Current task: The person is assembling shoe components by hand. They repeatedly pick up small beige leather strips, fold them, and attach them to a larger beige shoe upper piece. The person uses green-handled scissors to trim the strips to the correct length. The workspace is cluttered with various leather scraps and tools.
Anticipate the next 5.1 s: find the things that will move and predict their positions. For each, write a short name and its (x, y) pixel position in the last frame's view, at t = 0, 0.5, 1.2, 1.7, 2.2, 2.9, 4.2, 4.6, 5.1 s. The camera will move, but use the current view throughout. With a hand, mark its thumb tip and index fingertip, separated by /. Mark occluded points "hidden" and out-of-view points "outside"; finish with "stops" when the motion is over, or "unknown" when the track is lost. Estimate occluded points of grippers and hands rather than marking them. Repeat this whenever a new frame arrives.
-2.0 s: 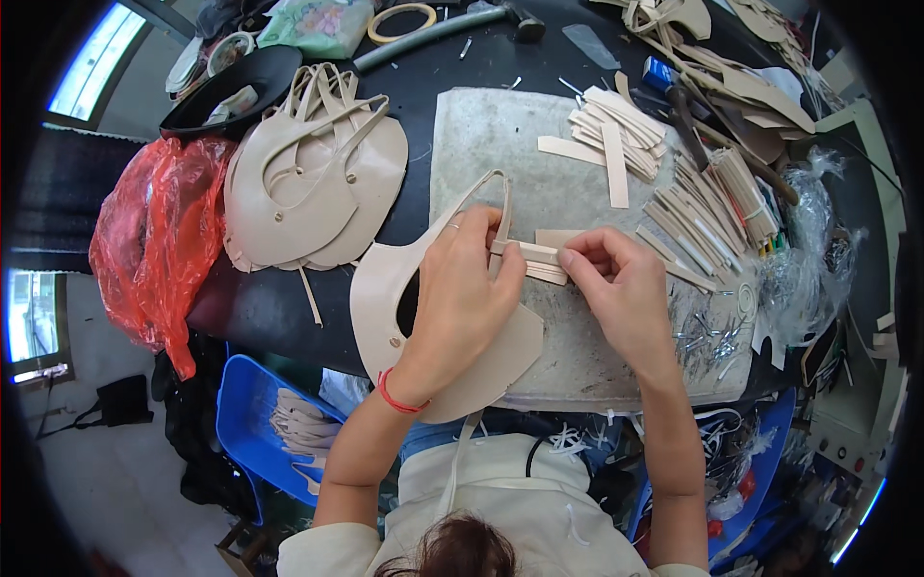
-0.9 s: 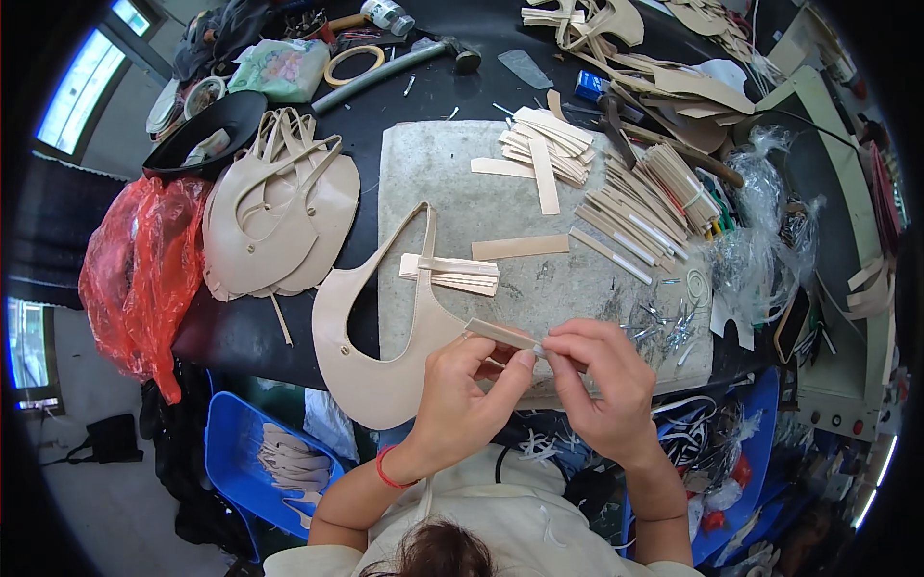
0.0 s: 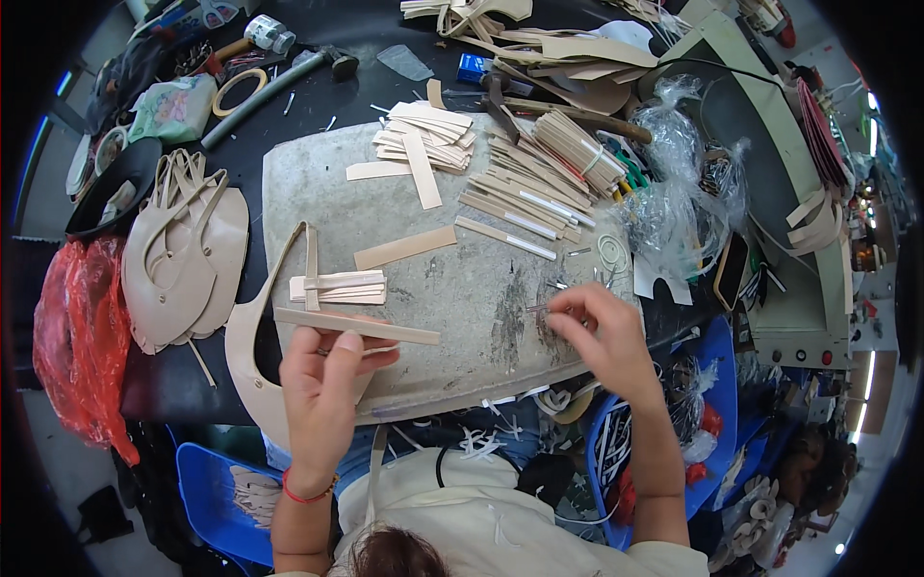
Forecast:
beige leather shoe upper: (260, 387) (260, 387) (260, 387) (315, 387) (193, 266) (267, 252) (281, 256) (291, 260) (277, 266)
narrow beige leather strip: (357, 326) (395, 336) (389, 335) (423, 306) (486, 292) (346, 370) (356, 389) (337, 386) (325, 385)
left hand: (344, 334)/(359, 311) (392, 344)/(411, 330) (388, 348)/(407, 334) (303, 328)/(284, 296) (286, 342)/(307, 311) (343, 404)/(324, 355) (332, 400)/(338, 381) (324, 398)/(329, 385) (280, 383)/(293, 378)
right hand: (550, 331)/(547, 313) (512, 343)/(503, 328) (453, 368)/(463, 339) (450, 336)/(437, 307) (482, 334)/(481, 312) (366, 373)/(353, 362) (363, 391)/(368, 372) (357, 405)/(350, 380) (597, 255)/(614, 221)

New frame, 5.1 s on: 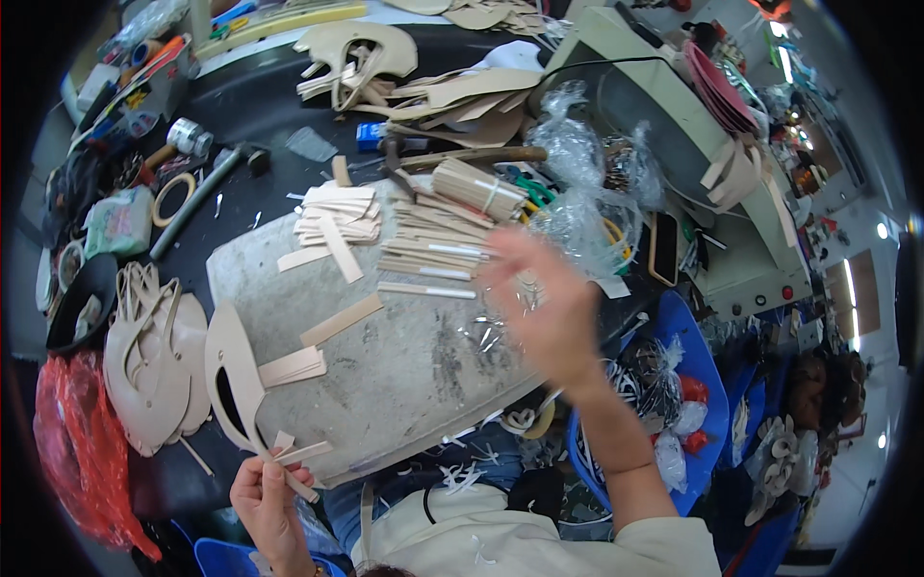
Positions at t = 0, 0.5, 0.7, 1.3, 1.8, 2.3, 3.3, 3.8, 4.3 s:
beige leather shoe upper: (235, 361) (219, 351) (201, 356) (185, 356) (188, 350) (195, 345) (243, 311) (211, 333) (251, 315)
green-handled scissors: hidden hidden (663, 246) (357, 455) (355, 456) (358, 465) (408, 463) (624, 267) (620, 267)
narrow beige leather strip: (300, 454) (290, 437) (271, 446) (246, 412) (258, 409) (271, 411) (338, 421) (311, 439) (306, 454)
left hand: (263, 461)/(274, 454) (258, 447)/(274, 436) (233, 458)/(254, 444) (216, 445)/(234, 418) (227, 444)/(243, 419) (237, 440)/(251, 418) (284, 443)/(298, 422) (272, 463)/(277, 441) (309, 462)/(304, 446)
right hand: (497, 284)/(505, 249) (630, 237)/(629, 213) (666, 255)/(676, 219) (354, 511)/(336, 428) (344, 514)/(326, 427) (336, 512)/(330, 443) (374, 499)/(380, 445) (626, 259)/(636, 232) (324, 461)/(307, 441)

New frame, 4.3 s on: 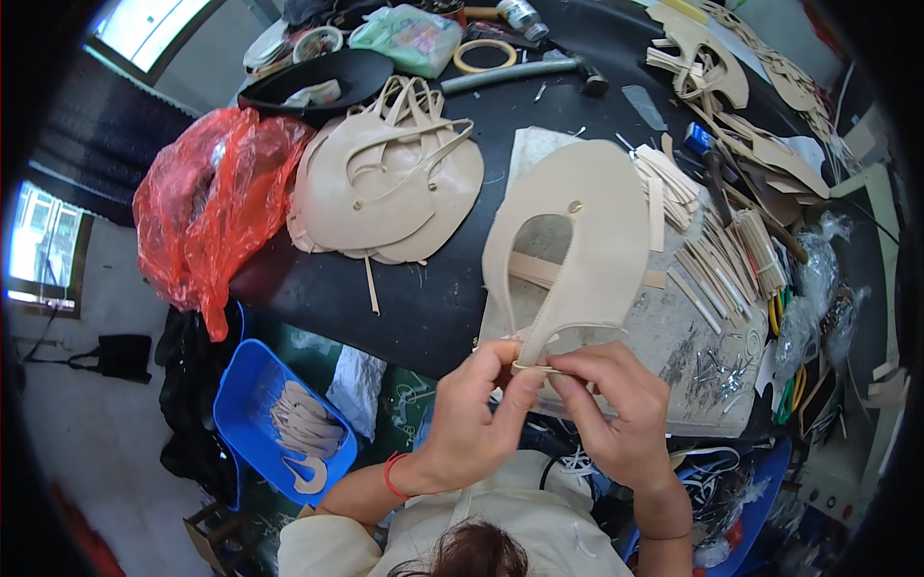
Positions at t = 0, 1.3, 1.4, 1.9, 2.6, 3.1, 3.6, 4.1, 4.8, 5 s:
beige leather shoe upper: (582, 213) (549, 159) (546, 152) (714, 32) (728, 91) stops
narrow beige leather strip: (541, 368) (529, 276) (531, 268) hidden hidden hidden hidden hidden hidden hidden
narrow beige leather strip: (696, 300) (696, 300) (696, 300) (696, 300) (688, 301) (599, 367) (605, 361) (589, 349) (583, 348) (574, 351)
wide cream leather strip: (534, 270) (558, 279) (557, 274) hidden hidden hidden hidden hidden hidden hidden
left hand: (538, 376)/(534, 357) (535, 268)/(525, 253) (536, 267)/(526, 250) (712, 120)/(705, 93) (610, 392)/(625, 372) (597, 385)/(601, 377) (575, 356)/(589, 360) (584, 356)/(596, 350) (581, 360)/(596, 356) (576, 364)/(591, 357)
right hand: (557, 385)/(563, 358) (583, 277)/(596, 265) (592, 267)/(611, 256) (712, 386)/(722, 380) (698, 325)/(702, 314) (623, 392)/(631, 373) (653, 407)/(652, 396) (695, 371)/(699, 358) (617, 384)/(624, 360) (620, 386)/(636, 360)

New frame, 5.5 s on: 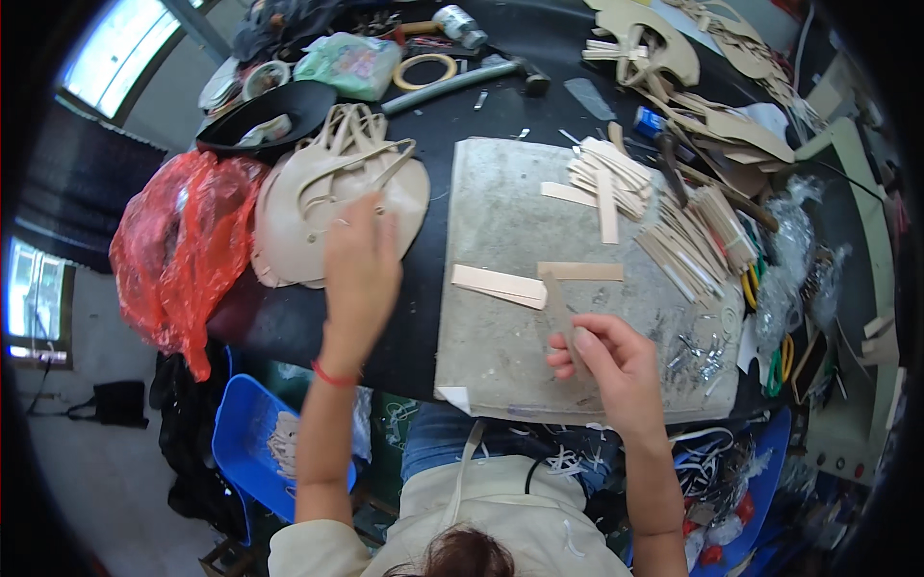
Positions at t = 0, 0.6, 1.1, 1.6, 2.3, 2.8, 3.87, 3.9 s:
beige leather shoe upper: (310, 231) (357, 325) (438, 340) (434, 340) (420, 351) (406, 355) (454, 386) (453, 387)
narrow beige leather strip: (564, 320) (516, 348) (519, 358) (532, 375) (534, 384) (527, 372) (477, 278) (474, 277)
left hand: (395, 229)/(385, 206) (465, 367)/(460, 326) (527, 382)/(525, 344) (524, 379)/(524, 348) (511, 384)/(515, 367) (516, 382)/(515, 358) (489, 273)/(473, 256) (487, 274)/(468, 256)
right hand: (575, 337)/(560, 319) (549, 364)/(538, 345) (553, 373)/(545, 357) (543, 383)/(542, 367) (546, 395)/(566, 374) (550, 392)/(553, 369) (543, 284)/(552, 270) (552, 278)/(563, 263)

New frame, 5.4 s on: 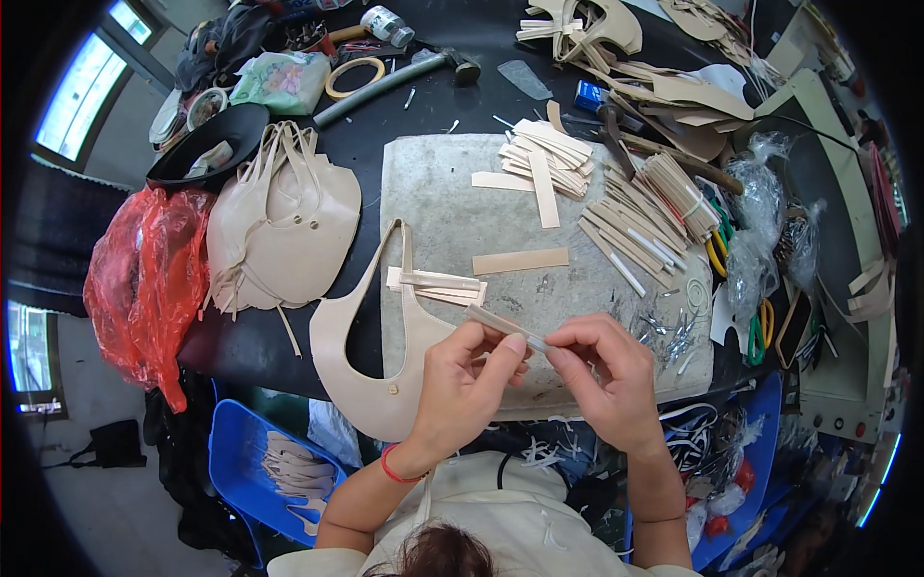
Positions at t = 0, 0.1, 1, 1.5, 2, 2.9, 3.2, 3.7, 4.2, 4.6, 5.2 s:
beige leather shoe upper: (387, 389) (387, 389) (387, 389) (387, 389) (387, 389) (394, 391) (344, 354) (419, 229) (430, 227) stops
narrow beige leather strip: (513, 332) (511, 333) (425, 317) (492, 349) (506, 345) (544, 329) (578, 305) (424, 300) (434, 374) (436, 373) (452, 377)
wide cream leather strip: (436, 283) (436, 283) (436, 283) (436, 283) (436, 283) (436, 283) (463, 435) (369, 349) (375, 346) stops
left hand: (520, 343)/(526, 341) (520, 350)/(525, 348) (419, 316)/(437, 301) (483, 348)/(501, 340) (498, 347)/(514, 339) (360, 297)/(347, 276) (372, 323)/(391, 300) (428, 389)/(407, 330) (435, 391)/(425, 341) (417, 378)/(422, 350) (420, 383)/(420, 362)
right hand: (555, 353)/(556, 339) (554, 356)/(555, 343) (587, 416)/(580, 404) (665, 317)/(667, 306) (567, 385)/(569, 360) (571, 349)/(568, 331) (585, 335)/(571, 329) (446, 333)/(433, 325) (465, 379)/(457, 366) (452, 377)/(449, 369) (449, 381)/(453, 364)

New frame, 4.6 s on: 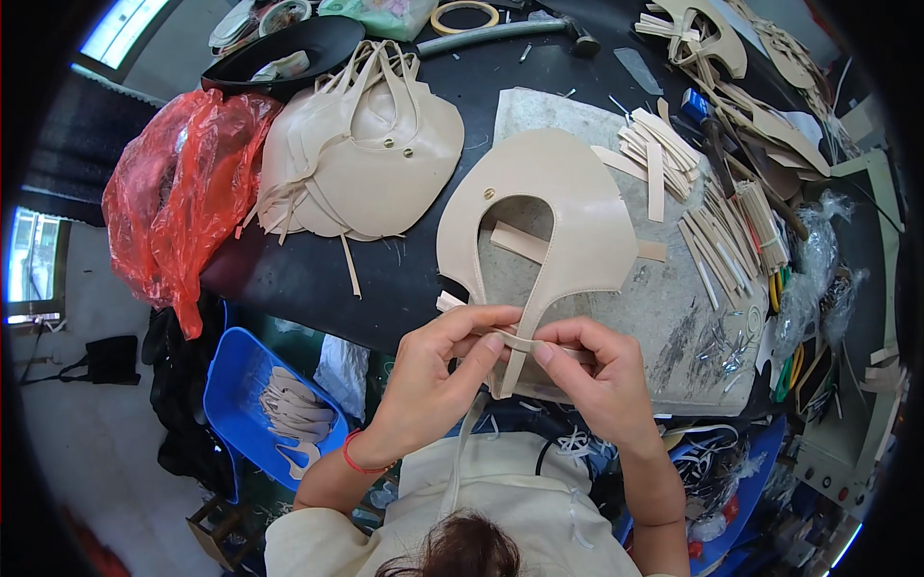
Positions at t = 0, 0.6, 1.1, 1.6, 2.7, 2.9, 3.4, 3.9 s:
beige leather shoe upper: (549, 190) (548, 190) (546, 186) (547, 177) (555, 136) (693, 30) stops
narrow beige leather strip: (520, 343) (541, 350) (539, 346) (531, 326) (536, 228) (682, 103) hidden hidden
narrow beige leather strip: (697, 265) (697, 265) (697, 265) (697, 265) (697, 265) (697, 265) (696, 255) (621, 341)
left hand: (502, 345)/(510, 315) (509, 352)/(506, 328) (506, 345)/(506, 330) (508, 337)/(502, 320) (518, 231)/(508, 207) (667, 91)/(657, 65) (654, 295)/(681, 268) (608, 357)/(611, 351)
right hand: (540, 351)/(535, 341) (539, 354)/(545, 337) (544, 356)/(548, 331) (581, 327)/(586, 305) (670, 309)/(680, 310) (724, 366)/(727, 367) (694, 285)/(701, 276) (640, 365)/(647, 347)

